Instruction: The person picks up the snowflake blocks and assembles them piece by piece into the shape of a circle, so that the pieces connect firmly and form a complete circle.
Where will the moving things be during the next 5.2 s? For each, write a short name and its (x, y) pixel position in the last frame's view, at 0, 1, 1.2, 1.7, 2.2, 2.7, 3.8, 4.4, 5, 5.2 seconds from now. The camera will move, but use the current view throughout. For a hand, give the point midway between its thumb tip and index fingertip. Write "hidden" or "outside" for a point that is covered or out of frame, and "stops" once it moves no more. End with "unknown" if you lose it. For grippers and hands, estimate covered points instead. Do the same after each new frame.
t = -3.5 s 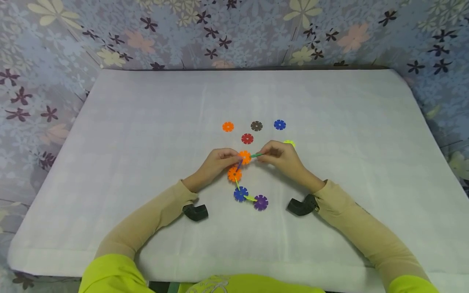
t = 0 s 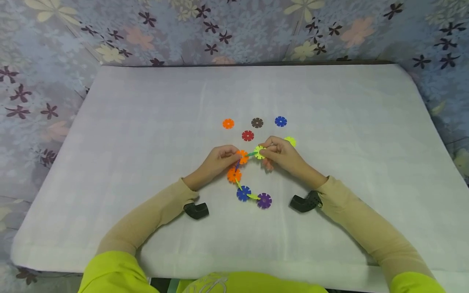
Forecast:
multicolored snowflake block assembly: (244, 193) (245, 198) (244, 198) (243, 197) (243, 200) (237, 201) (245, 198) stops
purple snowflake block: (237, 165) (232, 173) (231, 174) (230, 174) (229, 175) (226, 174) (229, 174) (228, 176) stops
orange snowflake block: (242, 157) (234, 163) (233, 164) (233, 164) (232, 165) (230, 165) (229, 164) (228, 166) stops
green snowflake block: (251, 154) (241, 157) (241, 157) (239, 157) (239, 158) (237, 157) (235, 156) (234, 157) stops
neon yellow snowflake block: (260, 152) (249, 152) (249, 152) (247, 153) (247, 152) (245, 151) (241, 148) stops
blue snowflake block: (281, 121) (281, 121) (281, 124) (269, 143) (259, 152) (256, 150) (251, 145) (252, 147) stops
red snowflake block: (248, 136) (248, 136) (248, 136) (248, 136) (248, 136) (248, 136) (248, 136) (255, 150) (260, 145) (260, 148)
left hand: (247, 158) (249, 155) (249, 155) (248, 155) (248, 154) (247, 154) (243, 150) stops
right hand: (266, 152) (283, 122) (285, 125) (271, 143) (265, 155) (264, 155) (257, 150) (261, 151) (266, 143) (265, 144)

